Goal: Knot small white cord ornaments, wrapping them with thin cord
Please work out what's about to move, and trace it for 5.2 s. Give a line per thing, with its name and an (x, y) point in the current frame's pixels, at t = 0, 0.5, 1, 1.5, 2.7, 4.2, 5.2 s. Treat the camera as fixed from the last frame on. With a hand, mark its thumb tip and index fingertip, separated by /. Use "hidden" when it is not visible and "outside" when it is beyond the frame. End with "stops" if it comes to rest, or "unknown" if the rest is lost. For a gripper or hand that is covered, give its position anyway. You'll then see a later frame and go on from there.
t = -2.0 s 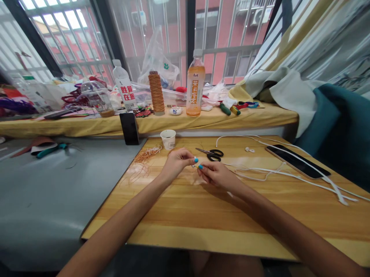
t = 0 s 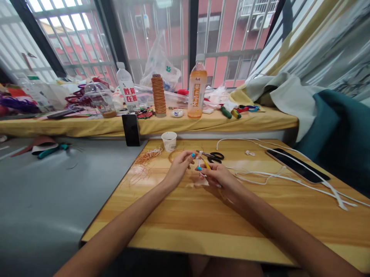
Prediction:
small white knotted cord: (199, 162) (200, 164) (200, 163) (204, 160) (191, 161) (187, 157) (189, 160)
yellow tweezers: (209, 168) (210, 169) (218, 180) (218, 174) (219, 162) hidden hidden
left hand: (195, 156)/(197, 156) (198, 160)/(198, 160) (197, 160)/(197, 160) (207, 166)/(204, 176) (197, 167)/(198, 172) (193, 160)/(190, 163) (193, 163)/(195, 164)
right hand: (198, 169)/(200, 174) (201, 171)/(197, 171) (203, 170)/(200, 173) (203, 162)/(206, 168) (204, 168)/(201, 168) (202, 177)/(201, 175) (205, 167)/(200, 165)

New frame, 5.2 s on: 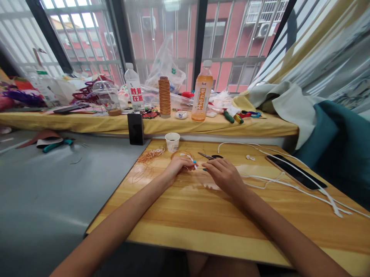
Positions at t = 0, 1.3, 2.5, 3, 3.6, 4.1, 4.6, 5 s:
left hand: (196, 164)/(198, 166) (196, 165)/(198, 167) (201, 165)/(200, 166) (199, 161)/(196, 157) (192, 157)/(194, 162) stops
right hand: (207, 169)/(203, 166) (206, 170)/(203, 168) (205, 171)/(202, 166) (206, 170)/(202, 170) (206, 171)/(203, 172) (205, 179)/(201, 180) (204, 172)/(200, 166) (205, 173)/(202, 171)

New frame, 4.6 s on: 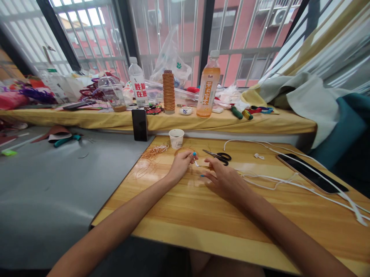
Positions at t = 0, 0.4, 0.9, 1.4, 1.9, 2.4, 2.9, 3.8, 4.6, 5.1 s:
small white knotted cord: (196, 162) (197, 163) (197, 163) (197, 164) (198, 166) (198, 166) (198, 165) (206, 161) (206, 161) (209, 160)
yellow tweezers: (222, 170) (222, 170) (221, 171) (222, 170) (222, 169) (221, 170) (218, 168) (213, 164) (215, 166) (217, 164)
left hand: (196, 153)/(197, 160) (198, 154)/(199, 161) (198, 155)/(199, 162) (199, 156)/(200, 163) (199, 157)/(200, 164) (200, 158)/(201, 165) (199, 157)/(199, 165) (205, 161)/(207, 163) (207, 162)/(206, 163) (207, 163)/(209, 161)
right hand: (208, 170)/(205, 164) (210, 171)/(207, 169) (210, 172)/(205, 170) (208, 170)/(206, 168) (206, 168)/(205, 166) (209, 172)/(204, 168) (209, 166)/(202, 168) (212, 164)/(208, 170) (206, 164)/(203, 163) (210, 163)/(206, 159)

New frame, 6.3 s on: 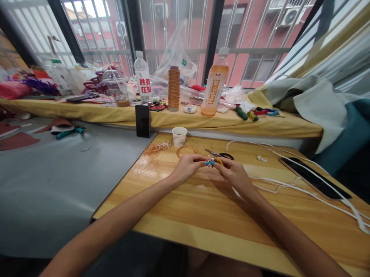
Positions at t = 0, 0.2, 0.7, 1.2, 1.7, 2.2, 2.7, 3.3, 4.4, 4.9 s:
small white knotted cord: (210, 162) (210, 160) (212, 161) (204, 166) (208, 172) (209, 171) hidden hidden (208, 167) (207, 167)
yellow tweezers: (221, 163) (226, 160) (225, 161) (234, 167) (252, 139) (243, 161) (243, 162) (245, 165) (229, 171) (233, 175)
left hand: (209, 163)/(212, 162) (207, 163)/(211, 163) (210, 163)/(211, 163) (204, 162)/(206, 164) (206, 168)/(210, 170) (204, 170)/(207, 173) (214, 170)/(214, 163) (205, 170)/(208, 172) (204, 172)/(208, 174) (206, 166)/(207, 166)
right hand: (213, 162)/(208, 160) (217, 158)/(212, 154) (215, 160)/(212, 161) (225, 155)/(225, 143) (236, 152)/(235, 149) (220, 160)/(220, 163) (220, 161)/(222, 162) (219, 158)/(221, 165) (212, 166)/(211, 168) (213, 165)/(213, 167)

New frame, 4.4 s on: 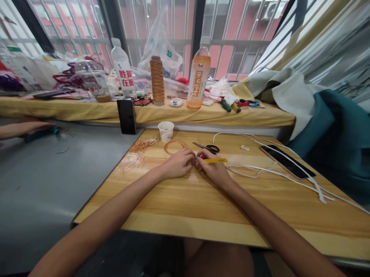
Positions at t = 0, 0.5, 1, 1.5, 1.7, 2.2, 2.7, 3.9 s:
yellow tweezers: (214, 161) (217, 164) (219, 163) (220, 162) (219, 163) (219, 165) (217, 166) (211, 174)
left hand: (191, 164)/(195, 166) (192, 158)/(194, 158) (194, 159)/(196, 156) (193, 158)/(195, 161) (192, 159)/(194, 161) (192, 159)/(195, 161) stops

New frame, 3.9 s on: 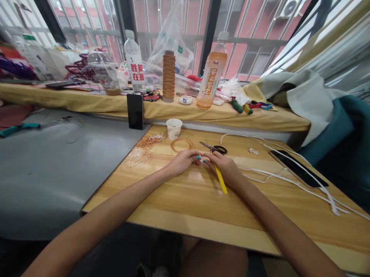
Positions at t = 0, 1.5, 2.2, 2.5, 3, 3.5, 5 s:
small white knotted cord: (201, 159) (197, 164) (202, 171) (204, 173) (202, 171) stops
yellow tweezers: (219, 175) (235, 158) (241, 156) (246, 153) (226, 160) stops
left hand: (200, 157)/(204, 159) (192, 157)/(194, 158) (204, 166)/(203, 163) (203, 171)/(206, 173) (200, 166)/(204, 168) stops
right hand: (206, 162)/(201, 156) (213, 152)/(214, 153) (222, 148)/(222, 151) (223, 147)/(225, 150) (207, 156)/(210, 159) stops

